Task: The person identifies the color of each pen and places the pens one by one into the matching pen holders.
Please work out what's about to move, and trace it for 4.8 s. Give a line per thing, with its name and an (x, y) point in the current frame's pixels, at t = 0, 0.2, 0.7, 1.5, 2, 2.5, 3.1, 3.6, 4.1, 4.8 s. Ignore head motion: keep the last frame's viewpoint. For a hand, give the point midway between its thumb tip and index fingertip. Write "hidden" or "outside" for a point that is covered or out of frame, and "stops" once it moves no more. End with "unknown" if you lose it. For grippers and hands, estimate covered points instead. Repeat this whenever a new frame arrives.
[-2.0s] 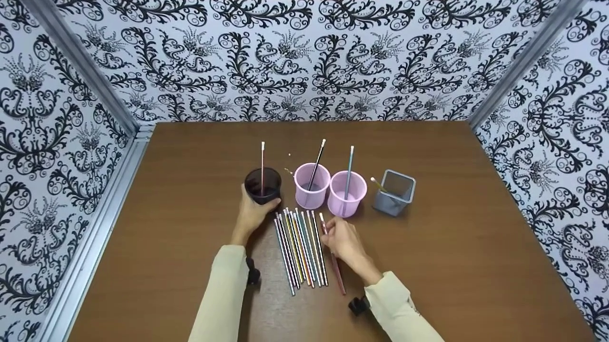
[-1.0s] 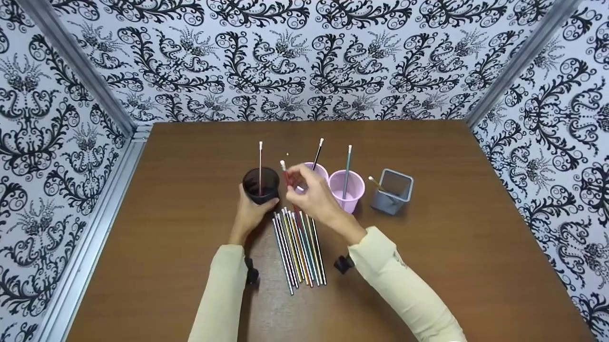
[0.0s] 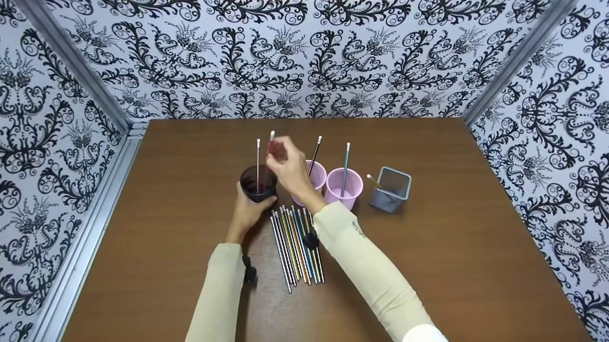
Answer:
left hand: (263, 190) (263, 190) (263, 191) (263, 190) (263, 194) (252, 217) (275, 232) stops
right hand: (272, 153) (272, 163) (272, 167) (285, 174) (306, 192) (347, 218) (351, 205) (349, 194) (342, 196) (341, 196)

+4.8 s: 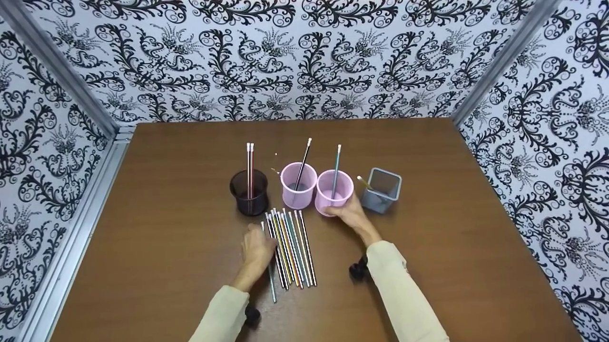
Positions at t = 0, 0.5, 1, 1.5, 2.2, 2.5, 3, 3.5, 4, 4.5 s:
teal striped pencil: (269, 263) (276, 253) (292, 226) (310, 191) (326, 155) (327, 173) (330, 183) (330, 182) (338, 172) (338, 172)
left hand: (268, 240) (276, 224) (300, 200) (314, 167) (326, 137) (329, 154) (332, 172) (329, 171) (326, 170) (293, 191)

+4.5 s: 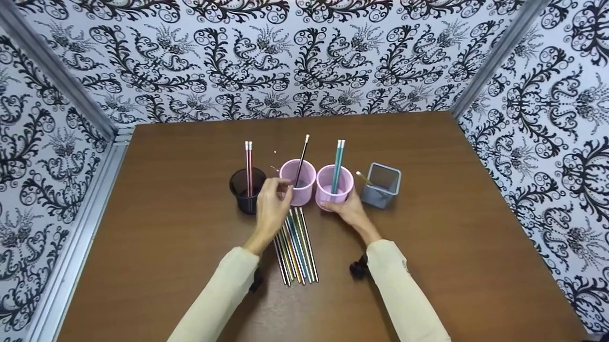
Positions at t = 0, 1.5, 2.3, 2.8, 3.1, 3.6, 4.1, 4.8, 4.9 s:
black striped pencil: (309, 245) (309, 245) (312, 249) (312, 217) (307, 182) (300, 157) (299, 157) (299, 166) (298, 166)
right hand: (332, 193) (311, 243) (313, 248) (314, 215) (309, 184) (302, 159) (300, 157) (301, 168) (301, 169)

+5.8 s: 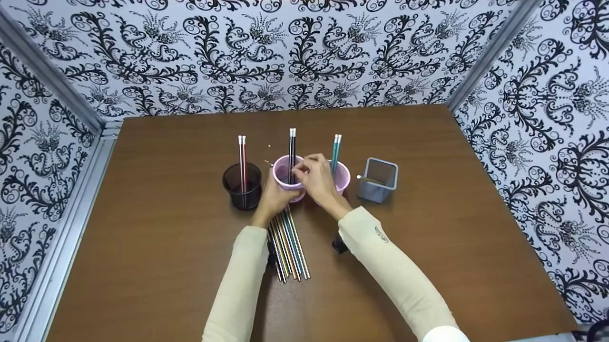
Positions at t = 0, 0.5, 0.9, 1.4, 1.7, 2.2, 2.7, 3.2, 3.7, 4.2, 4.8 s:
yellow striped pencil: (299, 242) (299, 242) (299, 242) (299, 242) (299, 242) (300, 242) (299, 242) (301, 241) (317, 238) (337, 157) (366, 148)
left hand: (294, 180) (294, 182) (287, 187) (291, 213) (294, 228) (296, 230) (297, 227) (299, 227) (318, 213) (339, 144) (364, 139)
right hand: (295, 172) (312, 186) (358, 180) (388, 177) (386, 176) (383, 177) (381, 182) (380, 185) stops

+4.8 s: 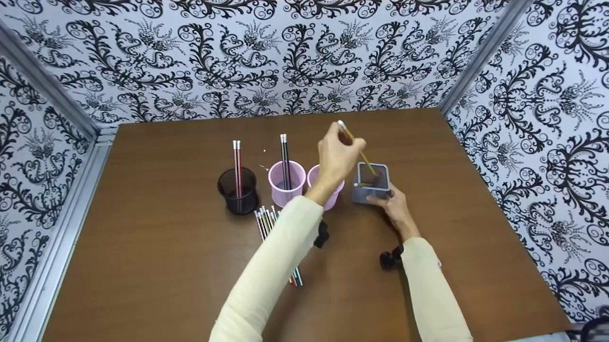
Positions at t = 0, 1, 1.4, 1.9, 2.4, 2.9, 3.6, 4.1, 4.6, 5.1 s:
yellow striped pencil: (360, 151) (369, 180) (370, 182) (366, 184) stops
teal striped pencil: (299, 276) (299, 276) (299, 276) (299, 276) (299, 276) (299, 276) (295, 249) (294, 247) (304, 238) (307, 184)
left hand: (357, 143) (362, 180) (364, 182) (358, 177) (308, 191) (283, 223) (289, 238) (289, 237) (303, 227) (308, 178)
right hand: (373, 191) (371, 192) (372, 191) (373, 190) (381, 201) (350, 203) (330, 193) (323, 193) stops

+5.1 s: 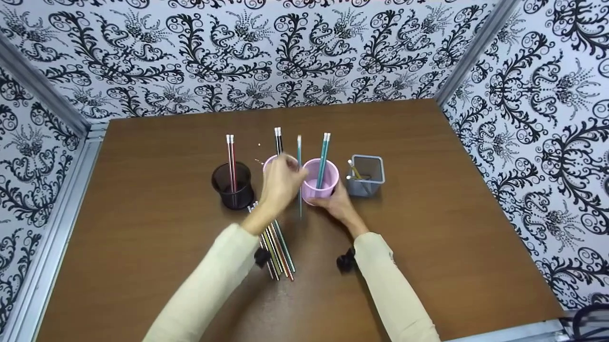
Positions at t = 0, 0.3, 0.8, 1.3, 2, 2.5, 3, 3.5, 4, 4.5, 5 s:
teal striped pencil: (300, 179) (305, 151) (310, 156) (315, 166) stops
left hand: (303, 171) (308, 145) (313, 148) (317, 164) (315, 164) (311, 162) (299, 175) (262, 201) (231, 210) (230, 196) (236, 187)
right hand: (319, 186) (318, 187) (318, 186) (319, 186) (319, 188) (319, 188) (320, 187) (320, 189) (330, 204) (301, 234) (267, 253)

